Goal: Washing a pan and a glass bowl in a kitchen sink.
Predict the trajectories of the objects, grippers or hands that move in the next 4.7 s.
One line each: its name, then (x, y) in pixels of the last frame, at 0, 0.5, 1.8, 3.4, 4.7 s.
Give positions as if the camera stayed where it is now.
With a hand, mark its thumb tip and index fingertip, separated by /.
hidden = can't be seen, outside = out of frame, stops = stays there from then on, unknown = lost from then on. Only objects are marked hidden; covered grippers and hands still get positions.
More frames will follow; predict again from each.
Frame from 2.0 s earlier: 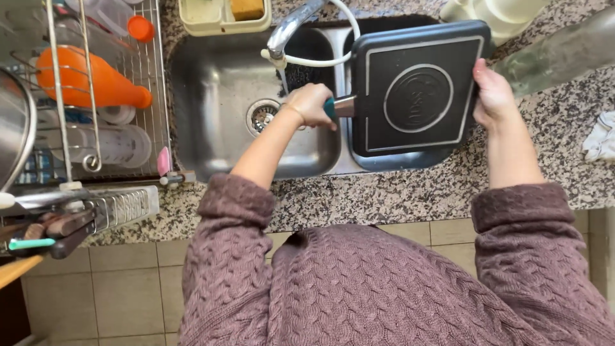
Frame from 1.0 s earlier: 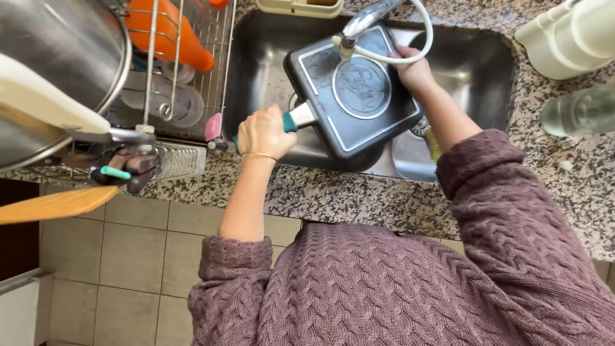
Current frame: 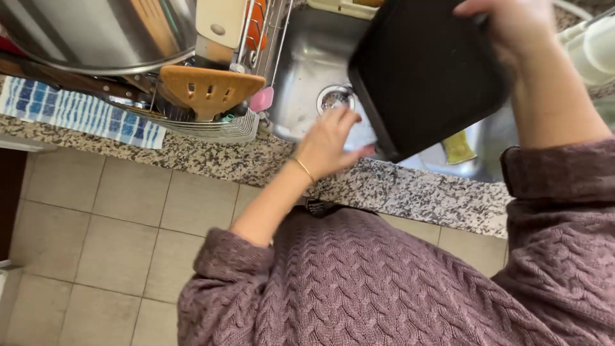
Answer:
square black pan with teal handle: (428, 77) (437, 28) (62, 41) (222, 43) hidden
left hand: (378, 146)/(372, 113) (391, 83)/(389, 66) (125, 52)/(132, 36) (207, 77)/(212, 72) (316, 279)/(331, 266)

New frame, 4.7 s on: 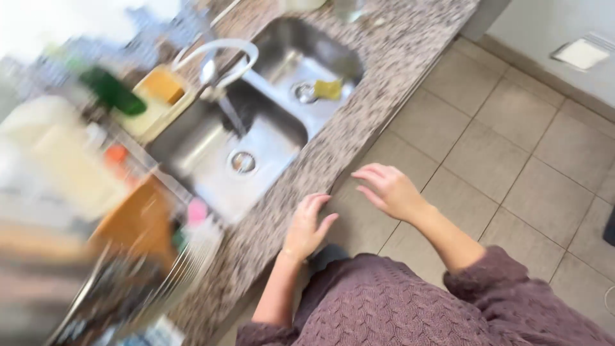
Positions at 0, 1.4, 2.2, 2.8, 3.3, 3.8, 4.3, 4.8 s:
square black dimpled pan with teal handle: hidden outside outside (309, 140) (233, 158) (191, 170) (230, 133) (227, 128)
left hand: (336, 217)/(329, 198) (460, 19)/(446, 13) (471, 55)/(451, 50) (372, 167)/(365, 157) (285, 166)/(289, 166) (231, 211)/(228, 212) (243, 198)/(226, 191) (214, 185)/(208, 173)
right hand: (361, 190)/(357, 176) outside outside (398, 150)/(379, 145) (303, 199)/(288, 181) (232, 115)/(233, 121) (270, 104)/(257, 89) (333, 116)/(322, 120)

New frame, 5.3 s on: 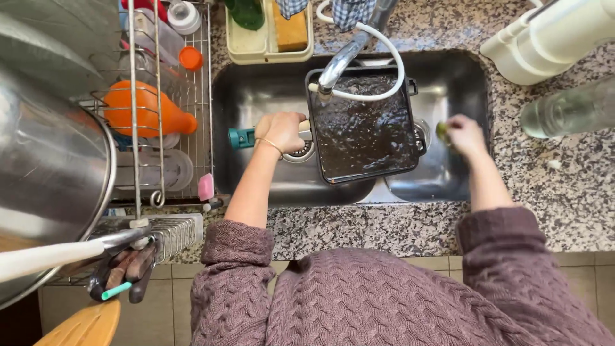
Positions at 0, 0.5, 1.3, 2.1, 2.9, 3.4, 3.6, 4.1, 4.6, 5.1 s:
square black dimpled pan with teal handle: (363, 123) (369, 111) (369, 109) (366, 109) (368, 107) stops
yellow-green sponge: (445, 133) (345, 70) (359, 148) (364, 74) (375, 116) (377, 117) (380, 82) (354, 109) (325, 139) (398, 147)
left hand: (295, 141)/(305, 122) (299, 121)/(298, 111) (299, 116)/(302, 107) (297, 110)/(302, 104) (302, 109)/(302, 107) (303, 112)/(304, 108) (304, 111)/(305, 108) (303, 116)/(305, 111) (305, 112)/(308, 110) (299, 109)/(301, 106)
right hand: (446, 129)/(445, 124) (345, 79)/(345, 65) (373, 156)/(367, 157) (369, 92)/(357, 69) (377, 134)/(369, 104) (380, 133)/(371, 105) (379, 107)/(377, 92) (336, 82)/(334, 70) (320, 157)/(314, 149) (406, 165)/(405, 165)

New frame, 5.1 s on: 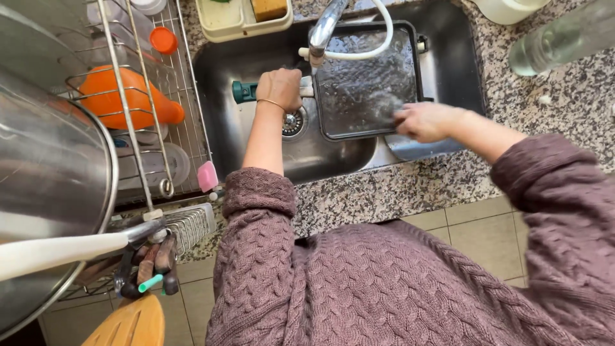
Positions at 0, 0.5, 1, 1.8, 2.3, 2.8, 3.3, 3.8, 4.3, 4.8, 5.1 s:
square black dimpled pan with teal handle: (367, 81) (361, 81) (363, 79) (367, 76) (371, 80) (368, 76) (372, 75) (367, 76) (368, 78) (356, 72) (364, 74)
yellow-green sponge: (399, 117) (337, 26) (367, 65) (400, 108) (398, 47) (410, 100) (405, 95) (404, 100) (395, 103) (374, 105) (335, 76)
left hand: (293, 92)/(294, 88) (290, 92)/(291, 84) (307, 101)/(290, 82) (321, 92)/(298, 73) (327, 98)/(303, 77) (325, 96)/(298, 77) (326, 97)/(303, 78) (326, 96)/(302, 78) (326, 94)/(303, 75) (306, 99)/(283, 85) (316, 101)/(291, 86)
right hand: (409, 134)/(408, 134) (330, 65)/(315, 55) (397, 47)/(387, 44) (407, 105)/(407, 102) (398, 49)/(387, 34) (418, 108)/(410, 109) (417, 97)/(407, 90) (404, 98)/(413, 81) (401, 98)/(403, 82) (379, 114)/(371, 115) (334, 79)/(331, 63)

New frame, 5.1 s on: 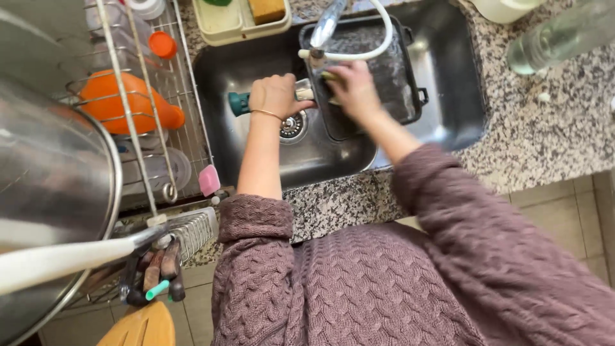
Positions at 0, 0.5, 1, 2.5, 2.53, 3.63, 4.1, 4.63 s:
square black dimpled pan with teal handle: (361, 79) (354, 77) (353, 78) (289, 95) (287, 91) (273, 119) (285, 107) (285, 107)
yellow-green sponge: (332, 81) (304, 64) (300, 58) hidden hidden (274, 90) outside hidden
left hand: (314, 105)/(288, 91) (301, 116)/(277, 104) (299, 112)/(276, 97) (269, 139)/(268, 146) (271, 139)/(268, 147) (262, 150)/(248, 149) outside outside
right hand: (332, 84)/(329, 68) (304, 49)/(306, 46) (295, 50)/(298, 48) (308, 68)/(303, 55) (307, 68)/(302, 56) (282, 53)/(272, 68) outside unknown

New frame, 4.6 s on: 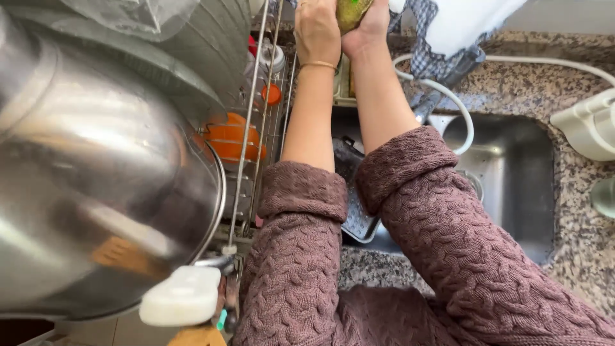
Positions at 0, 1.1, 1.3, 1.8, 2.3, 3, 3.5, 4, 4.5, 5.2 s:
square black dimpled pan with teal handle: (354, 192) (336, 190) (337, 194) (341, 185) (339, 194) (341, 196) (339, 197) (333, 181) (331, 175) (337, 186)
yellow-green sponge: hidden (338, 216) (333, 174) (299, 193) (372, 215) (334, 154) (364, 203) (337, 160) (338, 194) (322, 184)
left hand: (330, 4)/(331, 9) (318, 233)/(305, 228) (319, 234)/(306, 227) (313, 230)/(306, 228) (317, 233)/(304, 228) (321, 233)/(305, 220) (330, 233)/(314, 226) (312, 225)/(306, 212) (310, 222)/(305, 213) (325, 230)/(311, 219)

